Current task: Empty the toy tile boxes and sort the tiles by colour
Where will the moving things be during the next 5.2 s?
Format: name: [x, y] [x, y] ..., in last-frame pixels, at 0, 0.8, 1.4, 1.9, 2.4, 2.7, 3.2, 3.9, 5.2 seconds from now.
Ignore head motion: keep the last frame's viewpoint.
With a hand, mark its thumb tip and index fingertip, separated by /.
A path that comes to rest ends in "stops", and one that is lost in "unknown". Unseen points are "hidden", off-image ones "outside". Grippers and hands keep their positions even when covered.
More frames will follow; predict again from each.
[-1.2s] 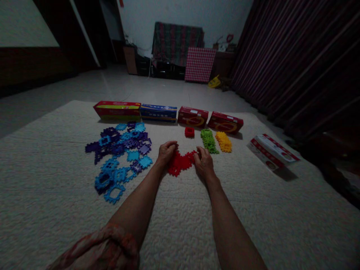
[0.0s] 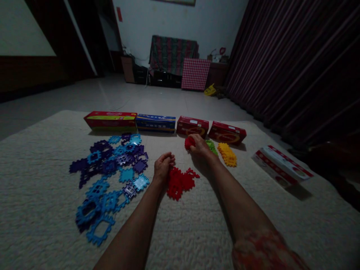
red square tile: hidden hidden hidden [190, 177] [188, 173] [189, 174] [188, 170] [192, 144] [192, 143]
red square tile: hidden hidden hidden hidden hidden hidden hidden [193, 167] [193, 153]
right hand: [192, 146]/[186, 137] [189, 150]/[184, 140] [192, 151]/[185, 139] [191, 186]/[179, 170] [187, 183]/[179, 165] [190, 183]/[181, 171] [189, 166]/[186, 170] [193, 148]/[191, 144] [193, 159]/[189, 152]

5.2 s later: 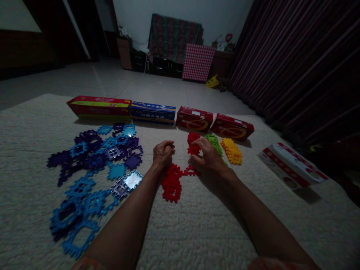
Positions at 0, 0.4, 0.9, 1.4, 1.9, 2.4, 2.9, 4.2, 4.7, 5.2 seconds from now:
red window tile: [174, 172] [174, 172] [174, 172] [174, 172] [175, 170] [185, 157] [187, 157] hidden [194, 145] [194, 145]
left hand: [170, 148]/[174, 143] [171, 147]/[174, 143] [170, 146]/[173, 143] [166, 143]/[167, 139] [166, 144]/[167, 139] [166, 143]/[166, 139] [166, 144]/[167, 139] [168, 143]/[169, 140] [168, 143]/[169, 140] [166, 142]/[166, 138]
right hand: [193, 155]/[190, 147] [193, 148]/[190, 139] [196, 151]/[191, 145] [177, 168]/[171, 168] [181, 168]/[175, 166] [188, 156]/[188, 154] [189, 161]/[186, 157] [189, 156]/[183, 151] [181, 169]/[173, 166] [178, 172]/[164, 168]

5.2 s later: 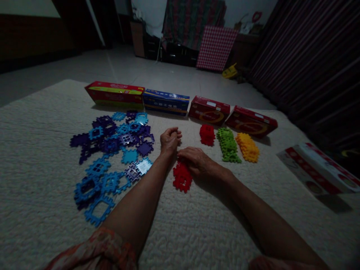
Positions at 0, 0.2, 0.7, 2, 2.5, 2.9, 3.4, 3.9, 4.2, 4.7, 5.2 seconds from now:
red square tile: [182, 176] [182, 176] [182, 175] [196, 157] [202, 147] [206, 139] [207, 138] [207, 138] [207, 138] hidden hidden
red window tile: [182, 183] [182, 183] [182, 182] [197, 164] [198, 163] [198, 163] [198, 163] [197, 160] [196, 159] [202, 149] [206, 140]
right hand: [188, 163]/[175, 158] [189, 160]/[180, 157] [185, 181]/[176, 174] [197, 159]/[194, 154] [201, 152]/[198, 144] [207, 145]/[204, 137] [202, 149]/[196, 143] [193, 167]/[191, 155] [194, 165]/[189, 153] [200, 154]/[195, 141] [208, 147]/[201, 134]

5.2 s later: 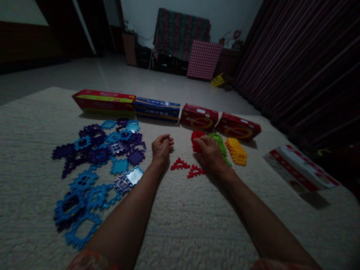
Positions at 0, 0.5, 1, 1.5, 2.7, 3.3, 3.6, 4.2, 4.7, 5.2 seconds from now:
red triangle tile: [180, 164] [180, 164] [180, 164] [177, 165] [188, 162] [191, 158] [198, 147] [198, 148] hidden hidden
right hand: [199, 153]/[193, 140] [199, 152]/[192, 142] [183, 169]/[176, 162] [182, 166]/[174, 158] [188, 165]/[185, 158] [192, 160]/[186, 153] [200, 151]/[196, 140] [200, 152]/[195, 144] [198, 169]/[192, 164] [197, 169]/[194, 166]

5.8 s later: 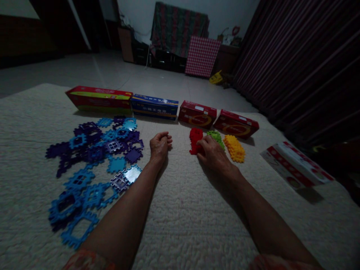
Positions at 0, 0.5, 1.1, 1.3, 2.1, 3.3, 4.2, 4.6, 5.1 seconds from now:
heap of blue and purple tiles: [96, 164] [96, 164] [96, 164] [96, 164] [119, 151] [122, 168] [119, 172] stops
light blue frame tile: hidden hidden hidden hidden hidden hidden hidden [87, 143] [98, 139]
left hand: [168, 138]/[168, 133] [168, 136]/[168, 132] [170, 139]/[171, 135] [147, 132]/[151, 127] [133, 119]/[126, 117] [101, 127]/[95, 123] [121, 133]/[124, 127] [80, 140]/[72, 138] [98, 146]/[94, 134]
right hand: [200, 152]/[196, 148] [182, 159]/[180, 163] [184, 160]/[180, 161] [181, 161]/[176, 161] [168, 153]/[164, 152] [168, 150]/[166, 144] [170, 156]/[168, 149] [169, 159]/[167, 153] [165, 159]/[163, 153]

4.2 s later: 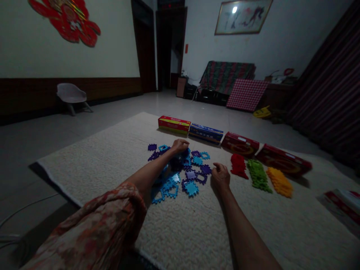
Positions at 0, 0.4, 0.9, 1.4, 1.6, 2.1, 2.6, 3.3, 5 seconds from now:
heap of blue and purple tiles: [180, 170] [178, 169] [178, 169] [179, 169] [179, 169] [179, 169] [178, 168] [183, 161] [183, 161]
light blue frame tile: hidden [164, 148] [169, 147] [173, 143] [180, 142] [190, 153] hidden hidden hidden
bunch of light blue tiles: [167, 188] [167, 188] [167, 188] [167, 188] [167, 188] [167, 188] [163, 187] [156, 196] [176, 187]
left hand: [184, 146]/[186, 143] [162, 145]/[156, 143] [169, 151]/[167, 143] [170, 146]/[172, 139] [178, 145]/[178, 139] unknown
right hand: [215, 169]/[213, 164] [214, 171]/[212, 167] [211, 171]/[209, 167] [209, 171]/[208, 167] [209, 171]/[208, 168] [209, 171]/[208, 168] [195, 184]/[196, 176] [153, 212]/[163, 184] [174, 192]/[179, 175]

